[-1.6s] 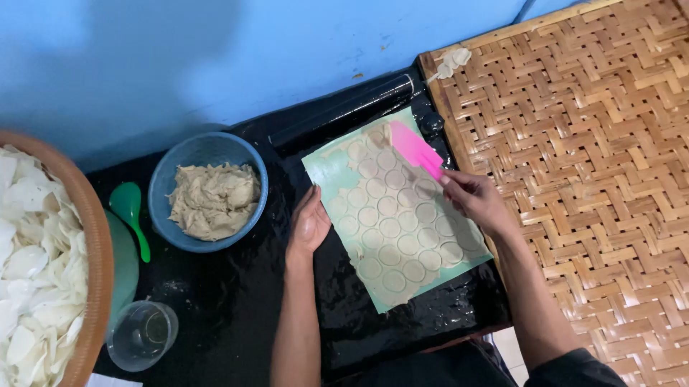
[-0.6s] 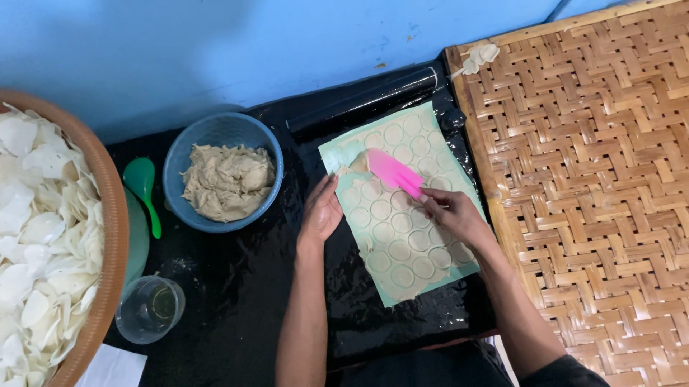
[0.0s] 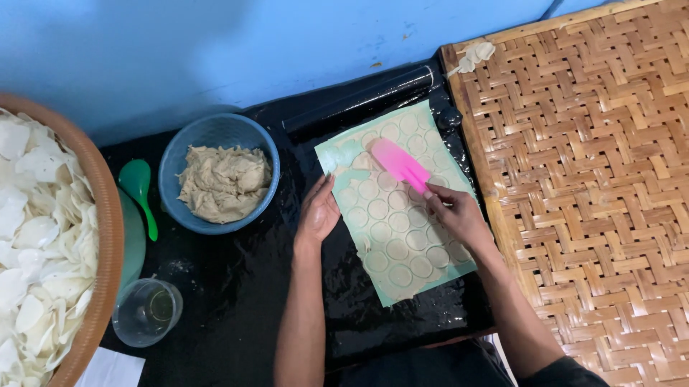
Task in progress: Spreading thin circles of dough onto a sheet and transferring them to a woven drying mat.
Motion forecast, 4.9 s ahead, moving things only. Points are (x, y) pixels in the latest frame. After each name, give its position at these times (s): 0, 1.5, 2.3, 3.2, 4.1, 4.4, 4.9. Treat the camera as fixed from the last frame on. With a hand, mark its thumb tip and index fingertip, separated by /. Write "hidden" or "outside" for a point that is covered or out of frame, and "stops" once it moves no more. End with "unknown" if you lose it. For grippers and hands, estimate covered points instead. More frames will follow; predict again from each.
pink spatula: (402, 164) (398, 176) (391, 173) (521, 72) (416, 156) (411, 155) (407, 161)
thin dough circle: (364, 161) (365, 162) (361, 156) (500, 49) stops
right hand: (427, 195)/(424, 188) (423, 212)/(422, 194) (415, 204)/(413, 193) (528, 102)/(528, 99) (438, 196)/(439, 175) (429, 193)/(431, 173) (429, 196)/(428, 178)

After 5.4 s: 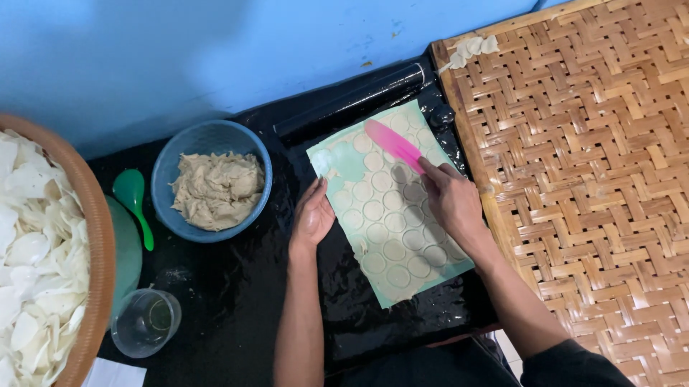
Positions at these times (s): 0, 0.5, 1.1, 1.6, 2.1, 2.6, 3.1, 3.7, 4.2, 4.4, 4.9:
pink spatula: (395, 144) (394, 142) (402, 145) (403, 147) (523, 68) (533, 55) (480, 103) (418, 161) (419, 147) stops
thin dough circle: (363, 143) (363, 143) (363, 143) (370, 135) (507, 42) (503, 34) stops
right hand: (424, 178)/(420, 158) (427, 172)/(421, 154) (434, 174)/(430, 158) (435, 174)/(429, 166) (530, 105)/(534, 97) (541, 86)/(548, 79) (499, 145)/(505, 127) (442, 196)/(442, 177) (439, 183)/(439, 167) (439, 184)/(439, 168) (445, 185)/(439, 176)

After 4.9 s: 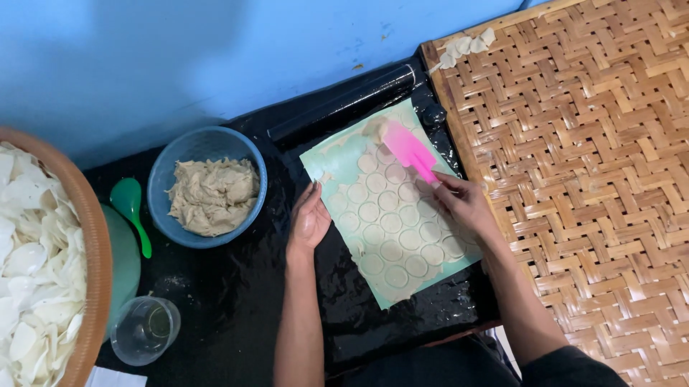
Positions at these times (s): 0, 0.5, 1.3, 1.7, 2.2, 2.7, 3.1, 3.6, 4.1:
pink spatula: (409, 149) (524, 59) (523, 54) (416, 165) (408, 170) (398, 159) (400, 155) (402, 156) (411, 171)
thin dough circle: (378, 129) (512, 31) (503, 33) stops
right hand: (435, 186)/(430, 178) (526, 98)/(532, 91) (533, 94)/(540, 84) (444, 200)/(445, 183) (434, 203)/(434, 187) (431, 186)/(427, 172) (433, 184)/(429, 170) (436, 185)/(430, 170) (438, 201)/(438, 185)

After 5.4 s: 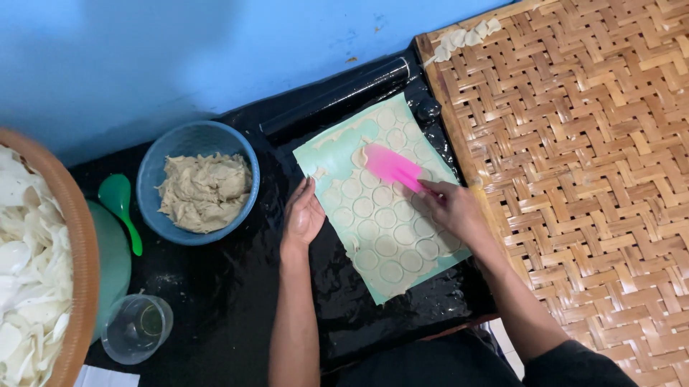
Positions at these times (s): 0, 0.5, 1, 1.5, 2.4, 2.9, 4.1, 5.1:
pink spatula: (394, 167) (429, 132) (528, 41) (541, 36) (417, 160) (413, 158) (544, 35) (431, 152)
thin dough circle: (362, 157) (399, 115) (508, 17) (504, 23) (504, 23) (504, 23) (504, 23) hidden
thin dough circle: hidden hidden (397, 141) (397, 141) (397, 141) (382, 148) (527, 12) (516, 22)
right hand: (422, 195)/(422, 182) (451, 174)/(446, 166) (535, 75)/(543, 67) (550, 71)/(556, 62) (443, 191)/(443, 176) (439, 190)/(441, 176) (550, 72)/(556, 66) (462, 188)/(463, 168)

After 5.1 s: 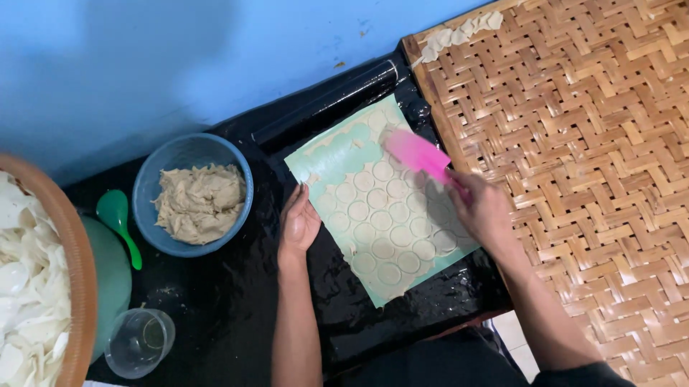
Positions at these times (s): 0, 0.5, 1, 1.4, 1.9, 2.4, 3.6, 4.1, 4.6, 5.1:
pink spatula: (418, 154) (414, 164) (415, 137) (412, 139) (406, 144) (409, 138) (397, 130) (388, 128) (386, 107) (491, 63)
thin dough circle: (378, 120) (378, 120) (378, 120) (378, 120) (378, 120) (377, 121) (372, 109) (359, 109) (361, 86) (471, 32)
right hand: (450, 188)/(450, 169) (439, 200)/(440, 185) (436, 176)/(438, 157) (433, 174)/(433, 157) (427, 175)/(428, 162) (431, 178)/(431, 162) (414, 173)/(414, 156) (410, 170)/(408, 153) (403, 150)/(403, 133) (498, 108)/(502, 95)

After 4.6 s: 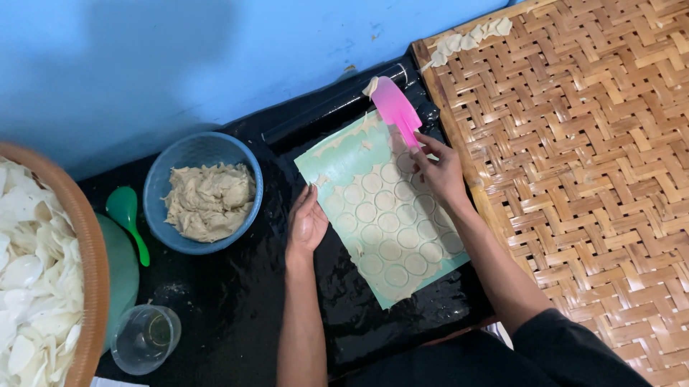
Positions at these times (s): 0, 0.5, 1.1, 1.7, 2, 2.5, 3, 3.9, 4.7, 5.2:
pink spatula: (396, 109) (502, 66) (552, 39) (510, 62) (442, 154) (434, 163) (427, 162) (560, 46) (530, 60) (435, 163)
green plastic sheet with cut dough: (391, 202) (391, 202) (391, 202) (391, 202) (391, 202) (391, 202) (391, 202) (391, 202) (394, 212) (378, 224)
thin dough circle: (371, 87) (482, 35) (528, 17) (522, 27) (522, 27) (522, 27) (522, 27) hidden hidden hidden
thin dough circle: hidden (400, 146) (400, 146) (400, 146) (400, 146) (400, 146) (399, 148) (541, 22) (536, 28) (536, 28)
left hand: (311, 187)/(322, 176) (312, 188)/(317, 183) (311, 190)/(316, 182) (312, 191)/(320, 183) (312, 192)/(322, 181) (312, 193)/(319, 183) (312, 194)/(320, 183) (312, 196)/(316, 187) (309, 199)/(311, 194) (294, 215)/(296, 206)
right hand: (412, 151)/(412, 134) (508, 111)/(512, 98) (562, 67)/(570, 60) (533, 103)/(536, 88) (468, 190)/(467, 171) (459, 196)/(459, 179) (455, 196)/(455, 183) (564, 84)/(571, 74) (547, 104)/(552, 89) (458, 200)/(461, 186)

